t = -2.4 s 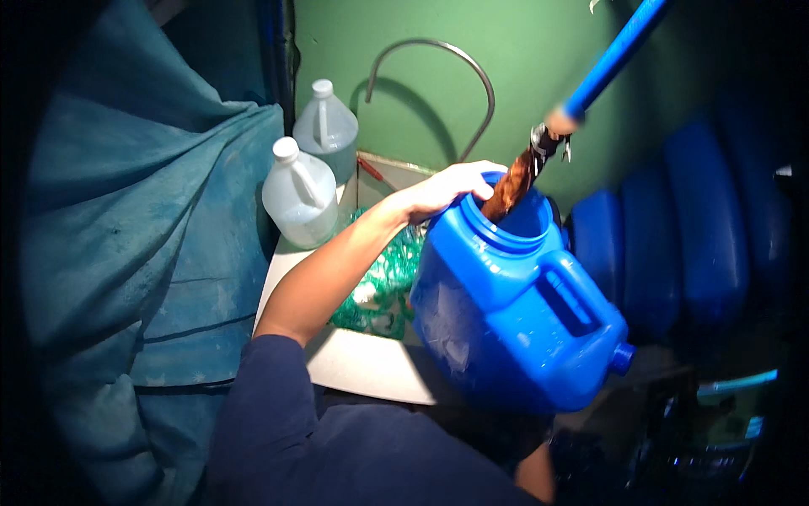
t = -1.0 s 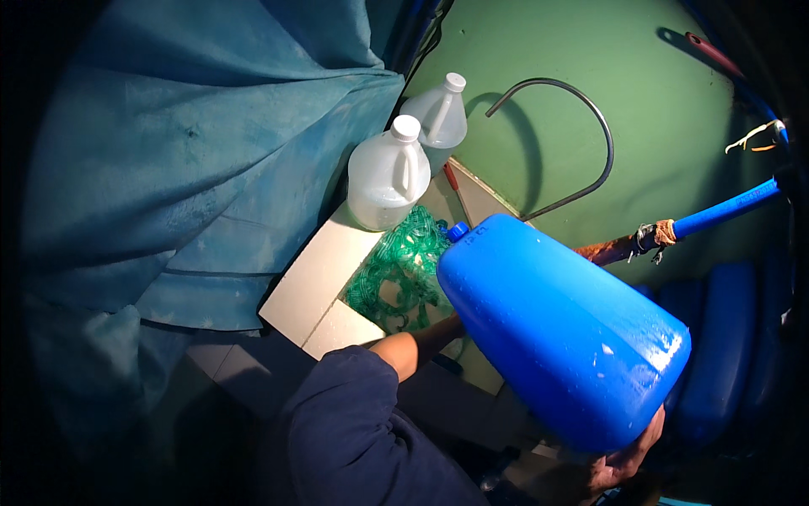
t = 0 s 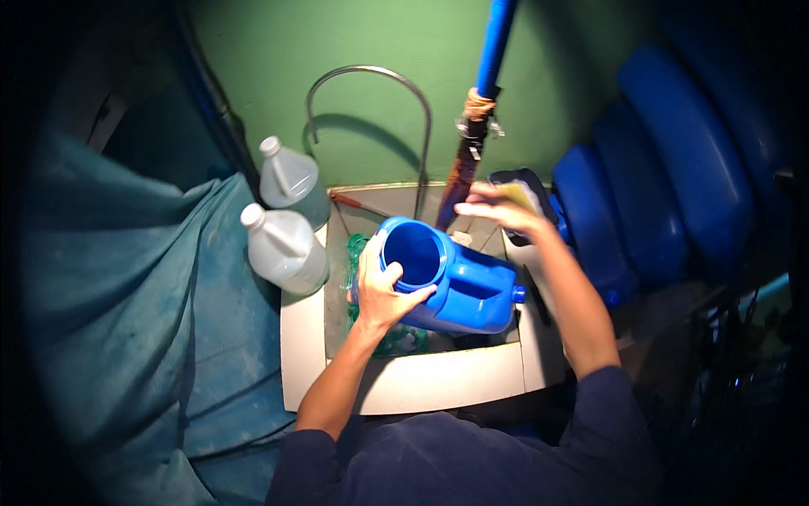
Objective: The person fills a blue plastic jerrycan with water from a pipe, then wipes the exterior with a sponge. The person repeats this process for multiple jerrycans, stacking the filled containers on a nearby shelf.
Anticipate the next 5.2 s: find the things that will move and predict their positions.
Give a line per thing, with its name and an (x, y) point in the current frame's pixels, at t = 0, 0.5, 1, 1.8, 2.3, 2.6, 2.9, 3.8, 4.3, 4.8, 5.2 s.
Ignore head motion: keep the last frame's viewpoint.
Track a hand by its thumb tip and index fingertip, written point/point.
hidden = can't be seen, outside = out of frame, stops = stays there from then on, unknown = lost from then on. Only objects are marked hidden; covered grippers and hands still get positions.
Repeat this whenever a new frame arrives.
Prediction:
blue jerrycan with Agua Vida label: (453, 283) (445, 298) (433, 281) (449, 295) (501, 248) (527, 279) (482, 268) (536, 294) (502, 271) (525, 298) (571, 336)
brown cloth filter sleeve: (459, 187) (434, 210) (488, 200) (461, 169) stops
left hand: (429, 288)/(400, 278) (425, 275)/(408, 250) (407, 278)/(377, 281) (439, 278)/(417, 259) (464, 196)/(414, 177) (476, 227)/(455, 187) (399, 160)/(409, 151) (411, 243)/(423, 240) (447, 274)/(464, 276) (411, 253)/(422, 261) (581, 284)/(562, 216)
right hand: (463, 210)/(467, 196) (363, 252)/(376, 244) (479, 242)/(489, 241) (470, 294)/(476, 263) (532, 318)/(520, 309) (570, 324)/(568, 310) unknown

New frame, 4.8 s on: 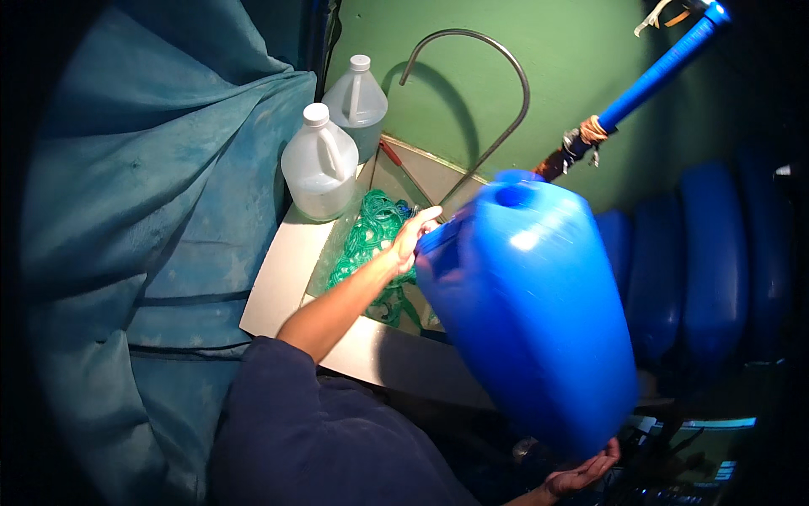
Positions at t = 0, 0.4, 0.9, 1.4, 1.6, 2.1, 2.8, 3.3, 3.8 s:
blue jerrycan with Agua Vida label: (531, 310) (567, 357) (560, 342) (559, 342) (559, 341) (551, 348) (548, 356) (550, 361) (544, 364)
brown cloth filter sleeve: (551, 167) (551, 167) (503, 195) (498, 228) (511, 192) stops
left hand: (440, 225)/(444, 237) (593, 315)/(602, 251) (462, 250)/(453, 233) (453, 259)/(444, 251) (463, 278)/(445, 289) (453, 324)/(455, 312) (467, 324)/(459, 317) (455, 330)/(461, 319) (432, 355)/(439, 354)
right hand: (607, 458)/(612, 436) (600, 470)/(626, 440) (603, 418)/(642, 394) (600, 419)/(640, 395) (600, 418)/(641, 395) (614, 427)/(645, 402) (626, 434)/(651, 416) (622, 439)/(651, 424) (614, 445)/(646, 429)

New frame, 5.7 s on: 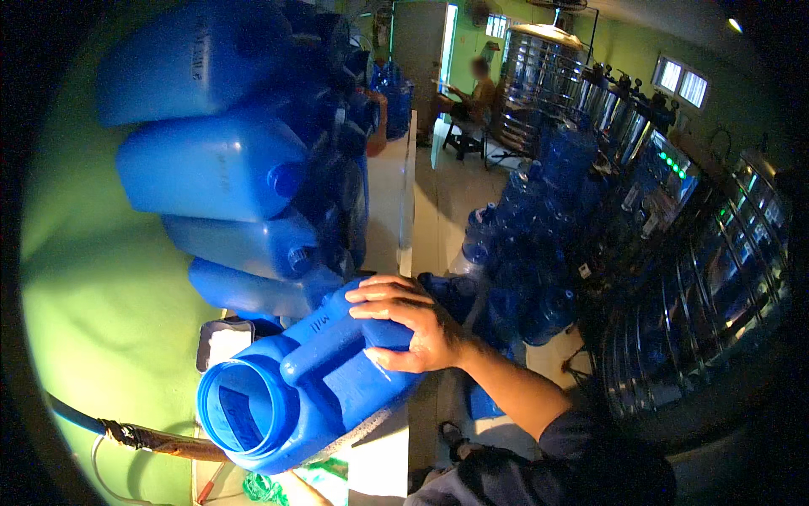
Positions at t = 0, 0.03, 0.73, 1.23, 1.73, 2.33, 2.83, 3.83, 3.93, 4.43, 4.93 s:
blue jerrycan with Agua Vida label: (316, 379) (314, 380) (311, 378) (322, 380) (330, 410) (311, 393) (347, 389) (326, 397) (331, 389) (452, 214) (475, 130)
round blue jerrycan lid: hidden hidden hidden (267, 489) (203, 424) (211, 435) (217, 437) (253, 410) (263, 403) (420, 191) hidden
left hand: (287, 439)/(269, 436) (287, 440)/(270, 437) (305, 457)/(284, 455) (263, 499)/(261, 498) (181, 447)/(192, 432) (171, 430)/(172, 429) (194, 397)/(163, 376) (269, 400)/(200, 378) (291, 395)/(210, 362) (319, 356)/(270, 323) (309, 225)/(283, 202)
right hand: (373, 352)/(356, 312) (373, 352)/(356, 312) (370, 344)/(352, 305) (369, 343)/(359, 286) (365, 337)/(346, 287) (346, 351)/(331, 297) (340, 358)/(326, 295) (326, 379)/(275, 372) (341, 368)/(292, 361) (489, 185)/(468, 158) (518, 125)/(519, 114)

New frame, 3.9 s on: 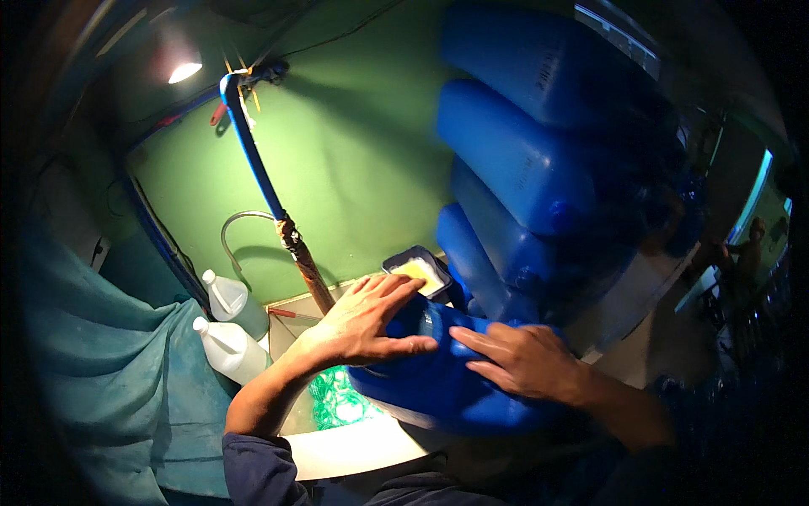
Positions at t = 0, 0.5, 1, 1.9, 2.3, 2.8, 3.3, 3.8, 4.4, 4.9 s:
blue jerrycan with Agua Vida label: (453, 373) (649, 375) (727, 327) (740, 117) (679, 94) (644, 93) (642, 83) (635, 78) hidden hidden
round blue jerrycan lid: (411, 326) (652, 333) hidden hidden (684, 90) (647, 98) (642, 87) hidden hidden hidden
left hand: (431, 345)/(414, 271) (475, 351)/(476, 299) (566, 274)/(566, 241) (577, 127)/(574, 93) (590, 119)/(576, 89) (584, 116)/(579, 83) (601, 122)/(612, 88) (580, 324)/(590, 303) (494, 415)/(496, 392) (502, 423)/(498, 409)
right hand: (474, 372)/(458, 333) (691, 383)/(701, 346) (754, 354)/(762, 344) unknown

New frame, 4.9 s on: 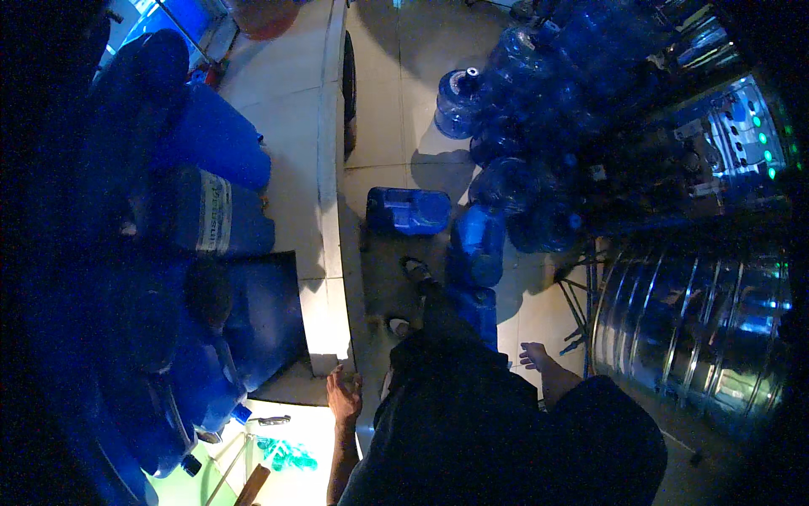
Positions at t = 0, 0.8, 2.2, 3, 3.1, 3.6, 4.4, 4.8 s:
blue jerrycan with sealed caps: (408, 211) (406, 197) (422, 274) outside outside outside outside outside
left hand: (358, 378)/(342, 367) (370, 426)/(352, 421) (359, 381)/(329, 376) (346, 503)/outside outside outside (306, 495)/(299, 498) (313, 491)/(308, 492)
right hand: (518, 343)/(519, 347) (405, 232)/(403, 219) (473, 222)/(473, 186) outside outside (302, 490)/(287, 492) (301, 475)/(290, 469) (310, 474)/(300, 469)

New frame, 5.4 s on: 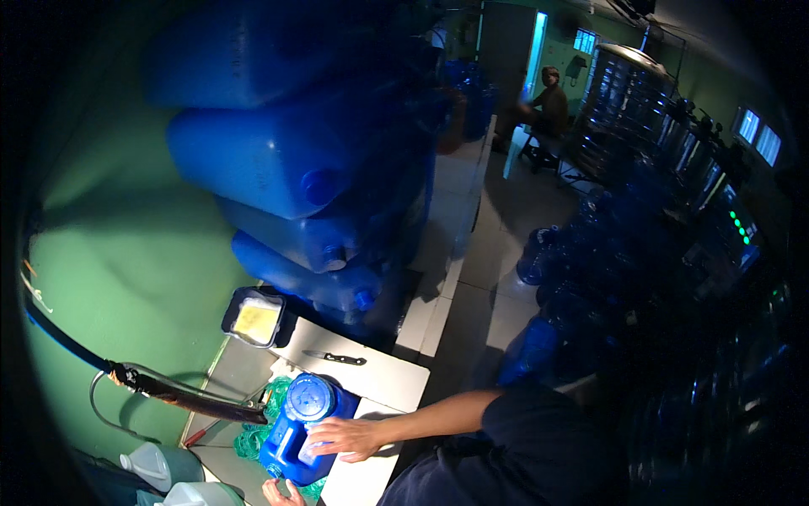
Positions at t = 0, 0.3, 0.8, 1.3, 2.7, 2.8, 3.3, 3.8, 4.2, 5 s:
left hand: (287, 482)/(271, 474) (297, 461)/(282, 453) (296, 449)/(284, 442) (268, 470)/(267, 464) (281, 470)/(275, 471) (282, 470)/(276, 472) (263, 486)/(258, 485) (269, 472)/(256, 473) (264, 469)/(262, 474) (277, 465)/(271, 471)
right hand: (343, 455)/(311, 449) (428, 363)/(426, 352) (489, 390)/(488, 394) (489, 371)/(491, 371) (487, 381)/(484, 378) (484, 379)/(480, 376) (451, 403)/(451, 405) (460, 407)/(463, 407) (451, 407)/(453, 408) (474, 387)/(473, 387)

